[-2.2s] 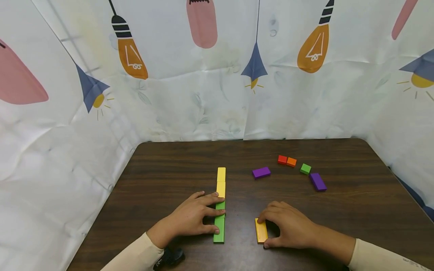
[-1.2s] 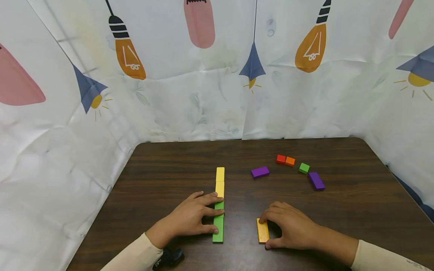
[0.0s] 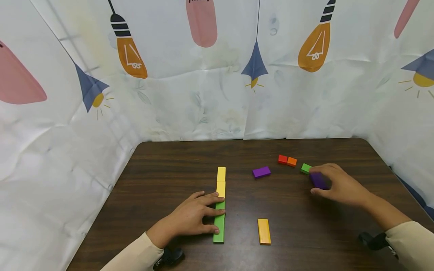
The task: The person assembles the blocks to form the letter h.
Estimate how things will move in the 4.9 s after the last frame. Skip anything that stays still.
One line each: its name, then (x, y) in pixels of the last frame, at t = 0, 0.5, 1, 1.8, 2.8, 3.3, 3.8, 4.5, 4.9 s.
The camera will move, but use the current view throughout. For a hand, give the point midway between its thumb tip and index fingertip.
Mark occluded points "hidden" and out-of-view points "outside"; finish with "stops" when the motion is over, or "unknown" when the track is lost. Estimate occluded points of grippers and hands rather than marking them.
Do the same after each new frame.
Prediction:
dark purple rectangular block: (318, 181) (318, 182) (318, 182) (301, 184) (273, 197) (266, 204) (263, 207) stops
right hand: (306, 183) (313, 186) (315, 185) (297, 188) (269, 201) (261, 209) (258, 211) stops

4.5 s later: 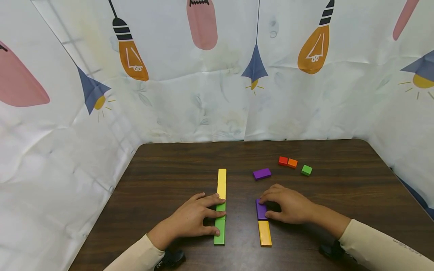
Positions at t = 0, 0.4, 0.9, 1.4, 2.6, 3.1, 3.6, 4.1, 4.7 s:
purple rectangular block: (262, 174) (262, 174) (262, 174) (262, 174) (260, 175) (252, 176) (244, 182) (239, 188) (236, 194)
right hand: (257, 212) (257, 213) (259, 201) (260, 179) (257, 177) (249, 179) (241, 185) (237, 191) (232, 197)

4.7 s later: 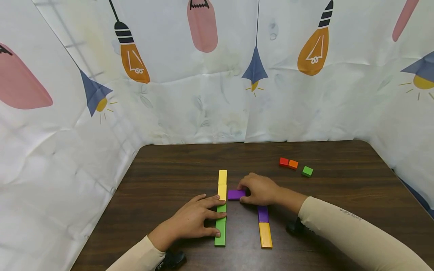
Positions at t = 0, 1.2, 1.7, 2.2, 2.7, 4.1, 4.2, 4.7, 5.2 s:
small red block: (283, 162) (283, 162) (284, 162) (284, 161) (284, 162) (282, 162) (280, 163) (275, 168) (269, 174)
right hand: (233, 198) (247, 182) (264, 170) (275, 163) (278, 163) (277, 164) (276, 165) (270, 170) (263, 176)

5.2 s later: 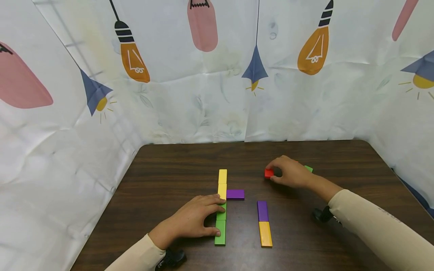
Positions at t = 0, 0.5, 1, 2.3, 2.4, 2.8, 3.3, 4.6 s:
small red block: (269, 173) (262, 181) (256, 187) (250, 191) stops
right hand: (263, 176) (256, 183) (250, 189) (243, 195) (243, 195) (243, 195) (255, 182) (288, 164)

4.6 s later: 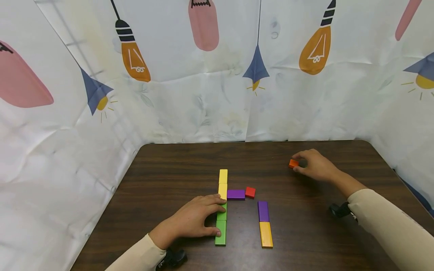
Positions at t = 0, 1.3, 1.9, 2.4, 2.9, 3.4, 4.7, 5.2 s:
small orange block: (294, 163) (283, 170) (272, 182) (266, 188) (262, 191) stops
right hand: (289, 165) (277, 172) (266, 184) (259, 191) (256, 194) (253, 196) (262, 188) (268, 186)

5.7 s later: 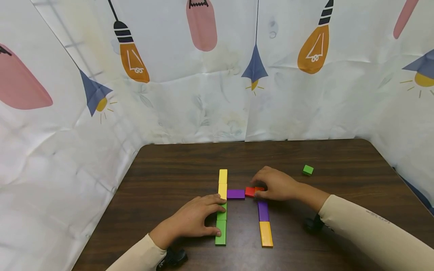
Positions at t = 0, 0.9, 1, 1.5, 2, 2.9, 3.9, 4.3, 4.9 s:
small green block: (308, 170) (308, 170) (308, 170) (308, 170) (308, 170) (308, 170) (305, 173) (303, 174) (285, 181)
right hand: (247, 191) (236, 198) (236, 198) (236, 195) (255, 180) (293, 174) (303, 173) (301, 176) (283, 184)

